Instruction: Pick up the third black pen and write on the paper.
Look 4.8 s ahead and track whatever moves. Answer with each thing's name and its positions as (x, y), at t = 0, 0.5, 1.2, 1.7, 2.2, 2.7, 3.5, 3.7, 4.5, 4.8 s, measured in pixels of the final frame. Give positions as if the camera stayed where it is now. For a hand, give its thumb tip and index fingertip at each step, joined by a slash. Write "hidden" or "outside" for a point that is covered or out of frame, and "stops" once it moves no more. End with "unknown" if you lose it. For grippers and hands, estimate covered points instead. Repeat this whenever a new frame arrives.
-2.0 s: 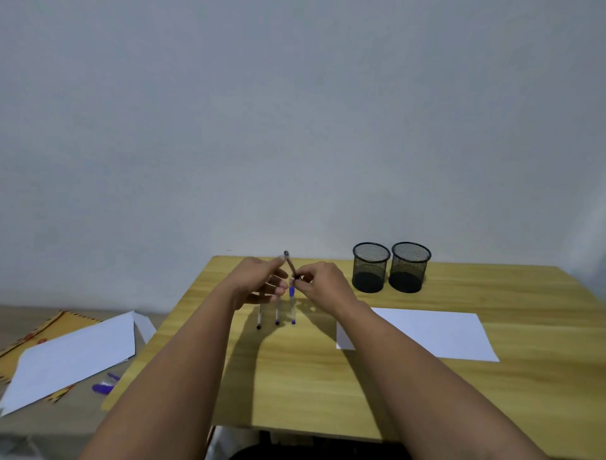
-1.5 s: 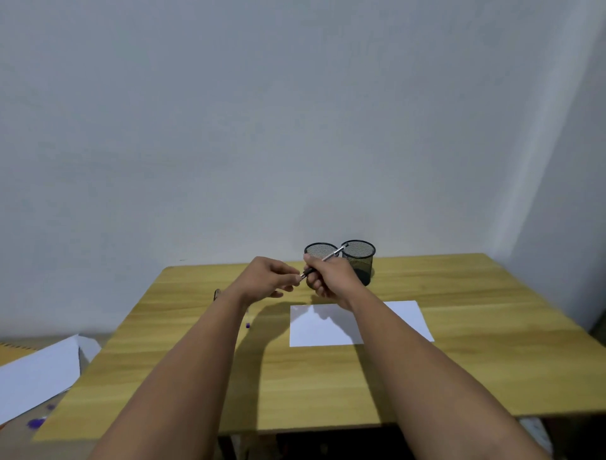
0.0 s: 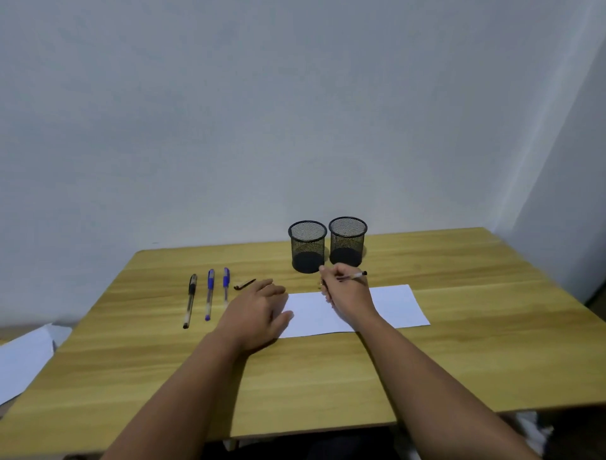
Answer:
black pen with clear barrel: (344, 279) (341, 276) (340, 279) (340, 278) (342, 278) (344, 276) (342, 277) (359, 271) (355, 254) (339, 250)
left hand: (291, 309)/(286, 289) (285, 312)/(280, 288) (285, 312)/(280, 287) (285, 311)/(280, 287) (285, 313)/(280, 288) (285, 312)/(280, 288) (284, 312)/(279, 287) (285, 312)/(280, 289) (265, 287)/(259, 276) (243, 288)/(238, 285)
right hand: (321, 267)/(323, 285) (314, 268)/(324, 289) (318, 275)/(327, 292) (321, 276)/(331, 293) (325, 276)/(335, 291) (330, 275)/(339, 291) (327, 276)/(340, 290) (342, 273)/(351, 284) (354, 239)/(339, 248) (341, 242)/(340, 249)

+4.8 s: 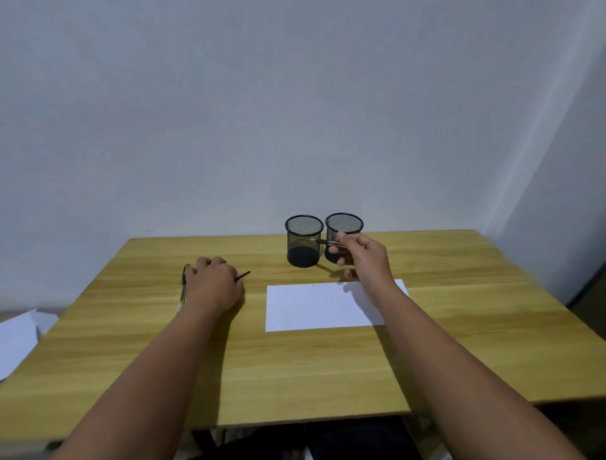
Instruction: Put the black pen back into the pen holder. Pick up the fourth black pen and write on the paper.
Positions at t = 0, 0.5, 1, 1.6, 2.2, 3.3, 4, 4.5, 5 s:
black pen with clear barrel: (336, 245) (318, 270) (320, 271) (319, 274) (321, 261) (327, 201) (301, 230) stops
black pen cap: (241, 276) (262, 288) (258, 287) (265, 262) (290, 250) (325, 177) (294, 213) stops
left hand: (238, 279)/(233, 277) (248, 271)/(250, 271) (265, 287)/(265, 283) (259, 257)/(261, 251) (277, 243)/(279, 244) (301, 240)/(278, 216) (312, 251)/(297, 233) (201, 252)/(208, 244) (167, 279)/(181, 267)
right hand: (339, 236)/(338, 244) (321, 272)/(318, 268) (325, 274)/(321, 270) (319, 277)/(317, 273) (323, 265)/(320, 261) (330, 213)/(330, 207) (306, 210)/(303, 201) (239, 228)/(234, 231) (176, 291)/(189, 283)

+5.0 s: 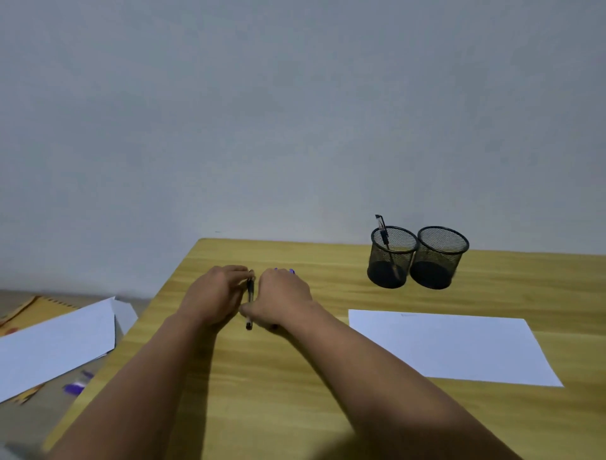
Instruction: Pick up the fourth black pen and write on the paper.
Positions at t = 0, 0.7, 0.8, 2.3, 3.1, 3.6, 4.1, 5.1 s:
black pen with clear barrel: (250, 303) (327, 229) (354, 221) (514, 259) (479, 310) (468, 304) (462, 307) (458, 306)
black pen cap: (250, 284) (294, 246) (313, 242) (311, 289) stops
left hand: (238, 288)/(252, 276) (295, 253)/(296, 251) (319, 245)/(320, 245) (311, 286)/(307, 288) (371, 344)/(361, 308) stops
right hand: (249, 305)/(264, 298) (315, 226)/(312, 239) (336, 217)/(328, 232) (475, 246)/(471, 262) (433, 294)/(443, 317) (427, 291)/(441, 312) (424, 296)/(437, 319) (424, 297)/(434, 317)

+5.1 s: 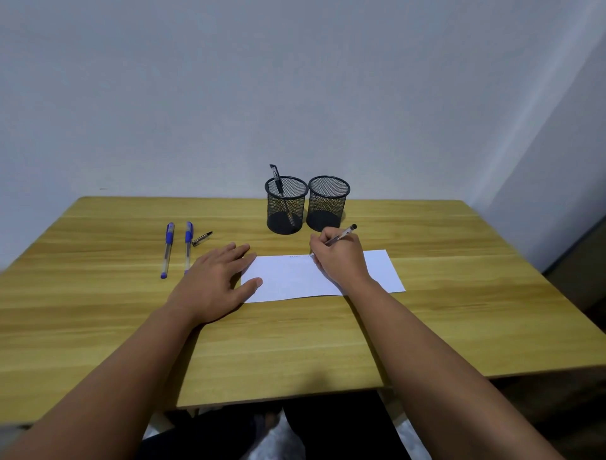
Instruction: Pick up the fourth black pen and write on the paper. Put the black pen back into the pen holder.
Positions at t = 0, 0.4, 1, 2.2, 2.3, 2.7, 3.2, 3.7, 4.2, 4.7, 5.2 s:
black pen with clear barrel: (333, 240) (339, 238) (337, 239) (340, 237) (340, 238) (367, 234) (362, 221) (324, 209) (301, 225) (288, 231) (289, 218)
black pen cap: (202, 238) (202, 238) (202, 238) (202, 238) (202, 238) (202, 238) (202, 238) (205, 240) (234, 223) (247, 224) (261, 211)
left hand: (257, 279)/(256, 250) (257, 280)/(254, 252) (257, 279)/(255, 251) (256, 279)/(254, 251) (256, 279)/(254, 252) (257, 279)/(254, 251) (254, 271)/(250, 245) (200, 240)/(200, 240) (226, 228)/(231, 224) (244, 227)/(251, 224) (254, 205)/(259, 219)
right hand: (311, 237)/(319, 254) (321, 239)/(329, 255) (321, 241)/(330, 255) (326, 241)/(338, 253) (326, 240)/(339, 254) (342, 222)/(343, 239) (330, 207)/(339, 225) (317, 196)/(313, 204) (301, 231)/(299, 224) (287, 232)/(286, 228) (290, 222)/(291, 222)

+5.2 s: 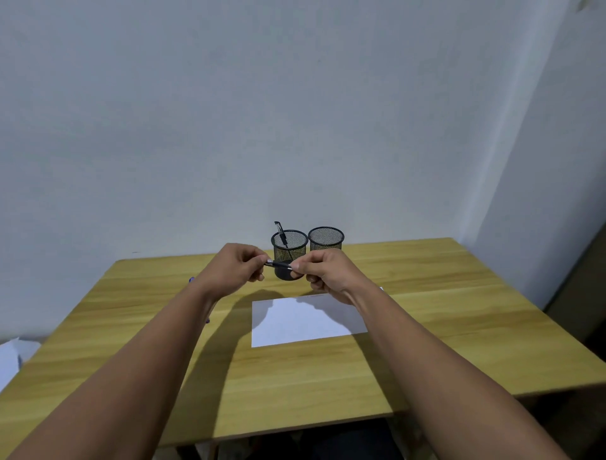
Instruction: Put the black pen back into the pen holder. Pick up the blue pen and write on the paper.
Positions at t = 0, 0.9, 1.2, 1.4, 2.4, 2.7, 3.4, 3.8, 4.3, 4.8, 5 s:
black pen with clear barrel: (292, 267) (293, 215) (289, 242) (291, 249) stops
blue pen with clear barrel: (207, 299) (207, 299) (207, 299) (207, 299) (207, 298) (217, 282) (310, 241) (375, 233) (362, 260) (354, 280) (354, 279)
black pen cap: (268, 263) (290, 192) (286, 223) (291, 227) stops
blue pen cap: (208, 282) (208, 282) (208, 282) (208, 282) (203, 282) (196, 283) (291, 253) (270, 267) (246, 284) (225, 299) (225, 299)
left hand: (262, 258)/(266, 269) (299, 262)/(273, 235) (297, 264)/(283, 245) (295, 265)/(278, 240) (188, 287)/(186, 284) (200, 287)/(200, 265) (299, 254)/(293, 269) (231, 284)/(232, 290) (249, 293)/(245, 286) (274, 318)/(274, 300) (274, 318)/(275, 296)
right hand: (293, 270)/(293, 269) (292, 221)/(292, 214) (295, 233)/(292, 224) (295, 230)/(290, 221) (203, 297)/(213, 291) (215, 282)/(223, 287) (306, 229)/(303, 242) (375, 229)/(369, 232) (354, 249)/(355, 258) (338, 270)/(334, 283) (332, 271)/(334, 288)

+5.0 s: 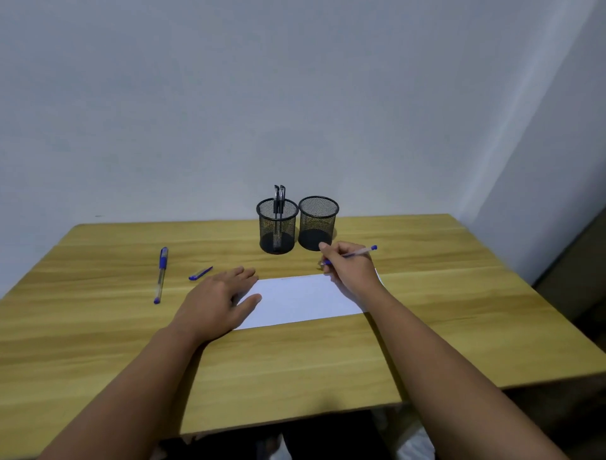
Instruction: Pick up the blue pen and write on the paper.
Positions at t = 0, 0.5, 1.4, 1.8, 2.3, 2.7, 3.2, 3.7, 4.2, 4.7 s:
blue pen with clear barrel: (347, 255) (347, 259) (345, 259) (343, 260) (351, 257) (345, 259) (345, 259) (346, 258) (349, 257) (365, 252)
right hand: (324, 246)/(325, 264) (322, 257)/(334, 273) (325, 262)/(336, 275) (322, 260)/(333, 275) (323, 246)/(334, 271) (326, 259)/(336, 274) (329, 262)/(337, 275) (329, 260)/(338, 273) (334, 259)/(346, 272) (348, 256)/(352, 266)

